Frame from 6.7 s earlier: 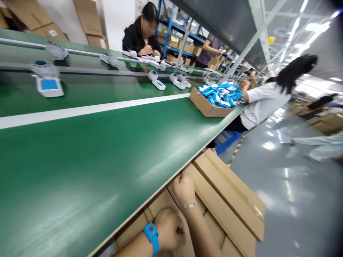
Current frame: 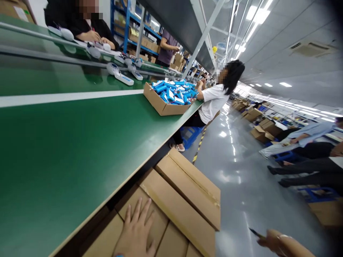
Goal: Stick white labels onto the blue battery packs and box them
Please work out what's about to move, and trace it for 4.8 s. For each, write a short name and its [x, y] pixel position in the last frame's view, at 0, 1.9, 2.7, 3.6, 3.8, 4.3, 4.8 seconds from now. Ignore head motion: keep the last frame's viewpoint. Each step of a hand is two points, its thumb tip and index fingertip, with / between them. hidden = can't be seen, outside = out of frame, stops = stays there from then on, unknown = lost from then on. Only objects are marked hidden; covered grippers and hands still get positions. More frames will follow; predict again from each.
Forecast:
green-handled cutters: hidden [184, 171] [178, 158] [173, 158] [192, 169] [207, 196] [229, 239]
left hand: [150, 243]/[156, 213] [165, 186]/[164, 179] [187, 183]/[182, 168] [186, 181]/[180, 168] [186, 182]/[182, 170] stops

